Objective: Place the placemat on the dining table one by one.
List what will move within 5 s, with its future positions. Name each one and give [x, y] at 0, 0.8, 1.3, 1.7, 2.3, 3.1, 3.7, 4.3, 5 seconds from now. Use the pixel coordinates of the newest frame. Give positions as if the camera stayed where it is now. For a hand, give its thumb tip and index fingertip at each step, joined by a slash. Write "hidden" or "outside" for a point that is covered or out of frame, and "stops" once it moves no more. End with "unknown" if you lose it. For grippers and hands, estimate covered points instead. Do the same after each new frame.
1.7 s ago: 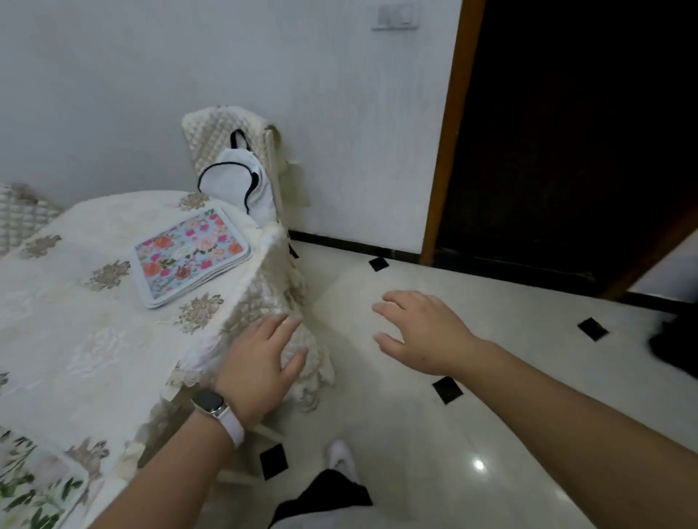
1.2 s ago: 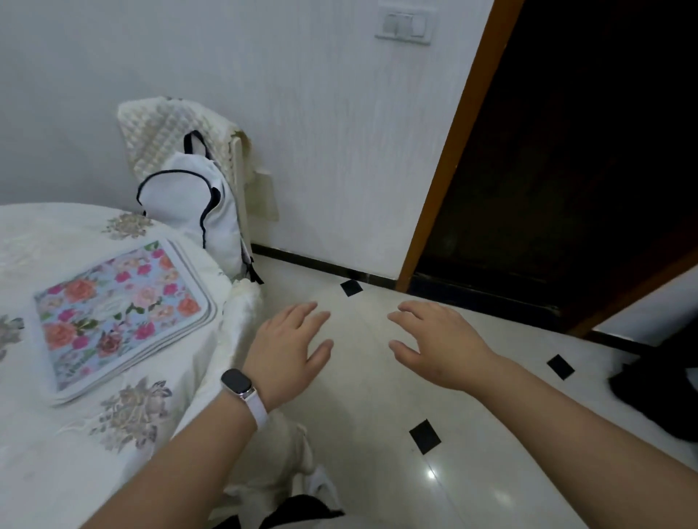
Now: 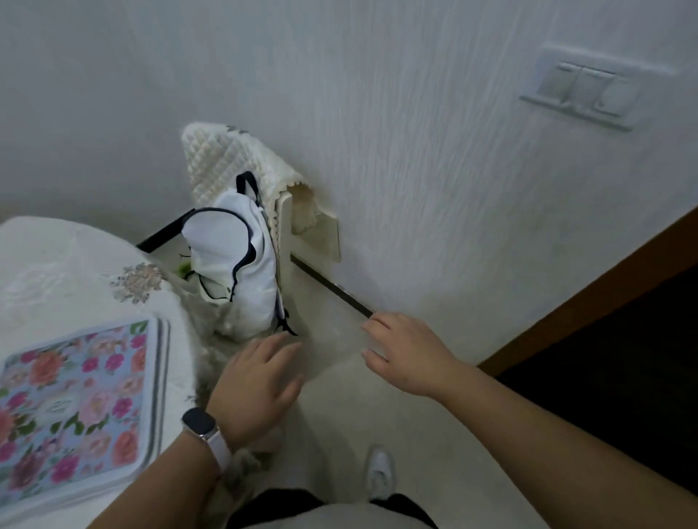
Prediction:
blue floral placemat: [59, 408] [59, 408] [59, 408] [59, 408] [69, 406] [63, 397] [33, 419] outside outside
left hand: [300, 378]/[299, 349] [200, 289]/[195, 280] [83, 324]/[74, 326] [42, 411]/[36, 428] [51, 459]/[50, 456] [47, 440]/[44, 442] [25, 457]/[19, 461] outside outside
right hand: [363, 347]/[364, 324] [244, 254]/[247, 247] [137, 265]/[143, 263] [69, 320]/[62, 325] [92, 330]/[81, 330] [81, 318]/[72, 321] [38, 329]/[15, 338] outside outside

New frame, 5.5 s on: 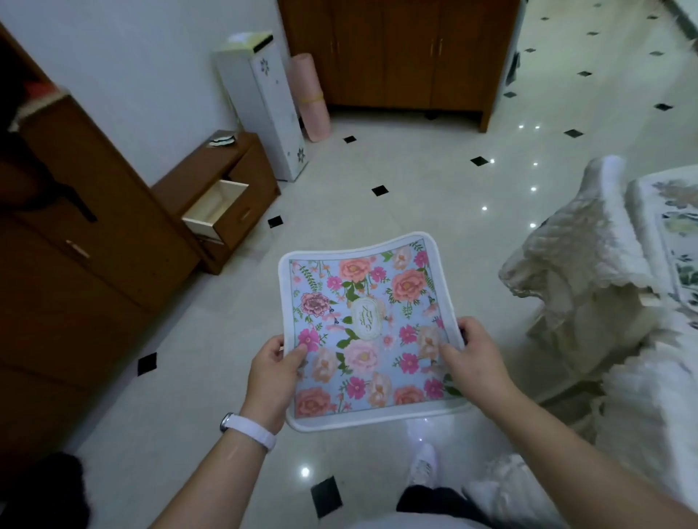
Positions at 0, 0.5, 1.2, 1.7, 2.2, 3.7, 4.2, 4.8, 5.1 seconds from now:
blue floral placemat: [366, 325] [388, 225] [372, 127] [405, 102] [480, 57] [639, 34] outside outside outside
left hand: [305, 344]/[307, 340] [334, 247]/[336, 238] [333, 142]/[337, 135] [367, 113]/[370, 109] [443, 63]/[447, 56] [608, 30]/[616, 26] [697, 27]/outside outside outside
right hand: [439, 338]/[443, 333] [445, 235]/[451, 231] [405, 137]/[410, 135] [441, 111]/[444, 107] [512, 69]/[516, 68] [649, 52]/[653, 50] outside outside outside

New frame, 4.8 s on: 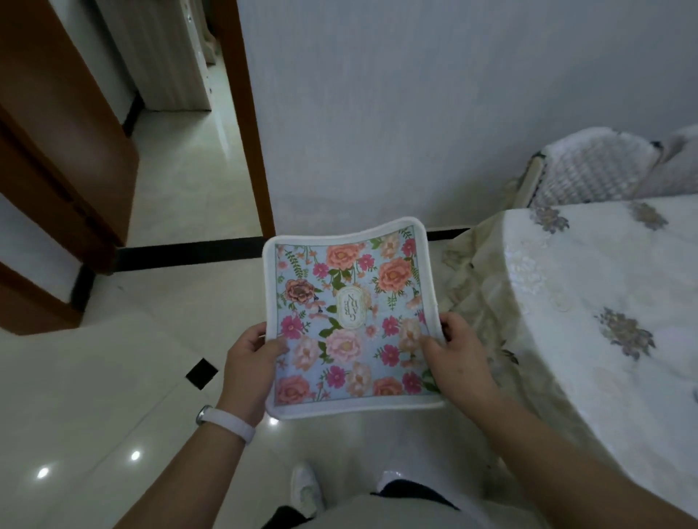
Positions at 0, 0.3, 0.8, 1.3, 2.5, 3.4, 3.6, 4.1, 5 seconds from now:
blue floral placemat: [350, 315] [396, 264] [446, 183] [481, 137] [583, 96] outside outside outside outside
left hand: [286, 346]/[287, 330] [339, 271]/[344, 259] [407, 175]/[411, 168] [444, 126]/[449, 121] [554, 77]/[561, 75] outside outside outside outside
right hand: [422, 331]/[423, 326] [456, 290]/[459, 279] [486, 200]/[489, 195] [515, 153]/[519, 154] [606, 110]/[612, 111] [681, 152]/[687, 152] [686, 153]/[692, 152] [680, 167]/[683, 165] outside

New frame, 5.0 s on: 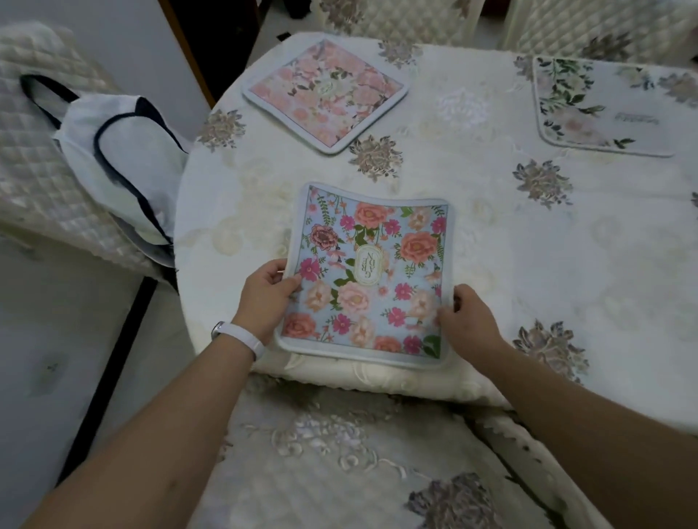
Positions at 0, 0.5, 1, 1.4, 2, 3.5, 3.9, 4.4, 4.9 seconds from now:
left hand: [298, 278]/[304, 269] [284, 277]/[282, 271] [349, 217]/[348, 215] [358, 224]/[361, 202] [335, 250]/[331, 227] [343, 325]/[340, 296] [309, 321]/[303, 286] [337, 339]/[327, 300] [446, 354]/[436, 316]
right hand: [442, 307]/[442, 301] [433, 310]/[439, 307] [374, 238]/[385, 212] [363, 232]/[369, 209] [390, 251]/[405, 230] [347, 330]/[356, 297] [393, 335]/[405, 300] [418, 323]/[421, 310] [546, 345]/[547, 318]

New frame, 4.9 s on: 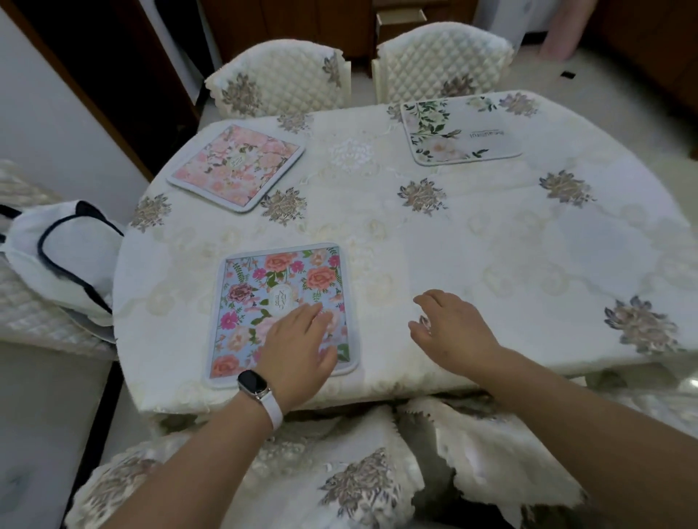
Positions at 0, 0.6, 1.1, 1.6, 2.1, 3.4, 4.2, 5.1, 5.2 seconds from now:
left hand: [332, 347]/[325, 320] [512, 329]/[490, 309] [534, 323]/[515, 298] [628, 307]/[601, 284] outside outside outside outside outside
right hand: [413, 321]/[417, 300] [593, 313]/[575, 286] [631, 313]/[612, 284] outside outside outside outside outside outside

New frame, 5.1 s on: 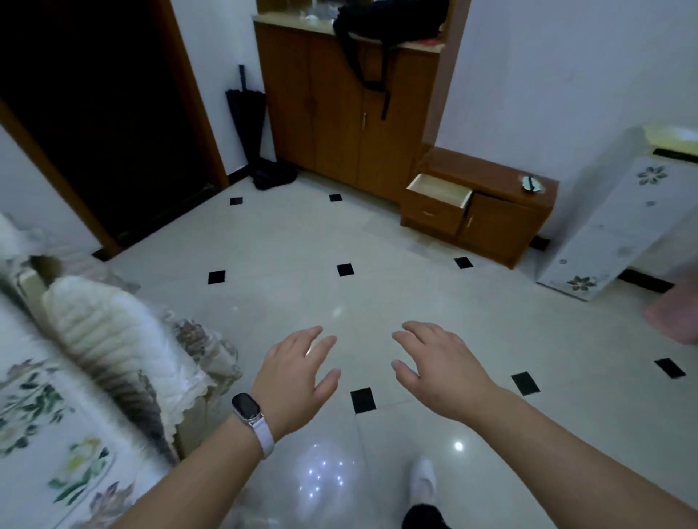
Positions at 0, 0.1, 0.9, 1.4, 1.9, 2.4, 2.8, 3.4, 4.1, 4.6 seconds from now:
left hand: [333, 372]/[328, 345] [327, 356]/[321, 332] [287, 242]/[272, 236] [191, 206]/[182, 201] [104, 202]/[91, 200] [34, 175]/[17, 178] outside outside outside outside
right hand: [395, 359]/[395, 335] [385, 336]/[382, 317] [331, 206]/[319, 210] [219, 177]/[217, 175] [126, 176]/[121, 177] [55, 147]/[42, 146] outside outside outside outside

